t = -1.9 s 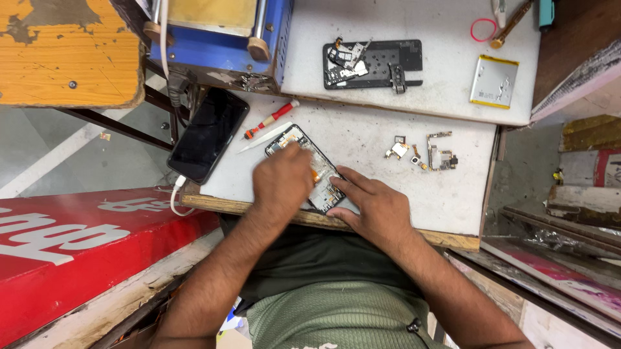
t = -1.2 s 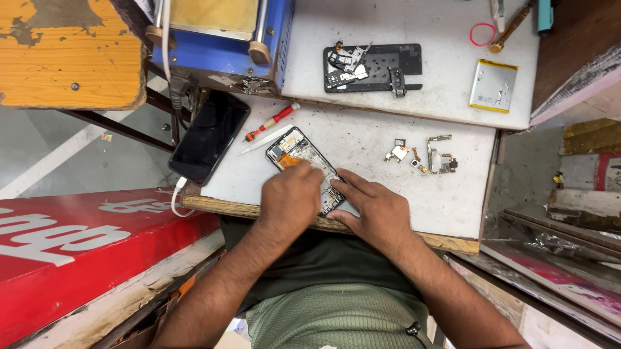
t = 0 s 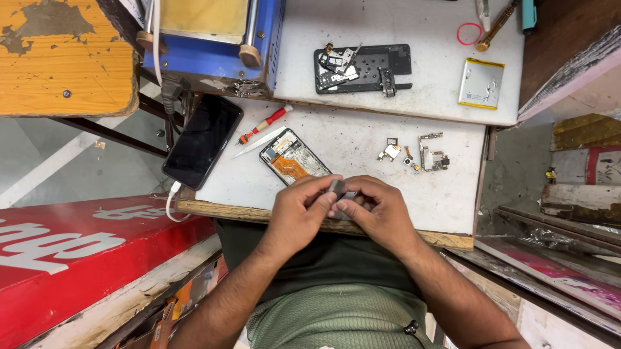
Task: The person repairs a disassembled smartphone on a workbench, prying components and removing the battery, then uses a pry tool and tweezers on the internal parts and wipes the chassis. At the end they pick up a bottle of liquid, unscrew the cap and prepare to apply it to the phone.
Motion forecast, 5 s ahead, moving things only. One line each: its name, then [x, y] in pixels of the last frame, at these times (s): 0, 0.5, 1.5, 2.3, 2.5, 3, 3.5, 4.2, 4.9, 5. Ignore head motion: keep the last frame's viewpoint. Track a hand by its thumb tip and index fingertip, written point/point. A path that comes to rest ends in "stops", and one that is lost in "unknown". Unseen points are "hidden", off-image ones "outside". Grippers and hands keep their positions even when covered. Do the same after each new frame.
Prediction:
open smartphone chassis: [301, 171] [301, 171] [314, 160] [316, 166] stops
orange flex cable: [292, 166] [292, 166] [311, 175] [319, 174] [319, 174] [319, 179] [318, 182] [324, 190] [321, 203] [326, 214]
orange flex cable: [286, 170] [286, 170] [305, 169] [322, 173] stops
left hand: [331, 193]/[338, 176] [270, 148]/[265, 137] [279, 177]/[275, 166] [299, 171]/[299, 155] [309, 158]/[315, 145] [305, 176]/[306, 164] [309, 176]/[305, 169] [313, 194]/[313, 177] [339, 205]/[332, 196] [347, 210]/[342, 198]
right hand: [342, 203]/[341, 188] [375, 177]/[375, 181] [354, 174]/[368, 125] [342, 182]/[333, 157] [342, 181]/[333, 152] [337, 187]/[330, 156] [336, 187]/[328, 158] [323, 214]/[324, 162] [343, 211]/[337, 204] [352, 213]/[348, 207]

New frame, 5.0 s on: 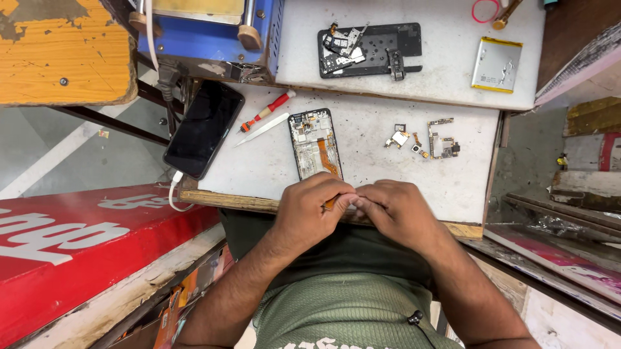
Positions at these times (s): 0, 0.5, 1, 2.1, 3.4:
orange flex cable: [331, 203] [415, 169] [368, 138] stops
orange flex cable: [326, 161] [327, 166] [330, 169] [332, 176] [374, 193]
left hand: [352, 199]/[348, 187] [323, 150]/[318, 142] [315, 163]/[314, 156] [323, 163]/[316, 162] [365, 171]/[366, 161]
right hand: [358, 202]/[354, 196] [418, 176]/[426, 173] [339, 221]/[334, 204] [332, 221]/[326, 208] [375, 175]/[375, 151]

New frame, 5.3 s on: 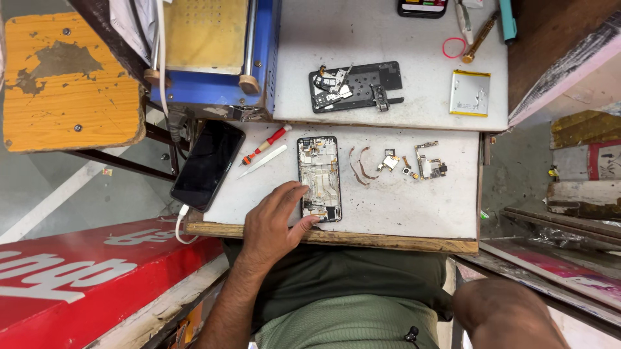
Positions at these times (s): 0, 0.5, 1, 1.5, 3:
left hand: [317, 221]/[303, 187] [314, 213]/[302, 190] [305, 208]/[297, 191] [335, 219]/[321, 187] [318, 249]/[290, 189]

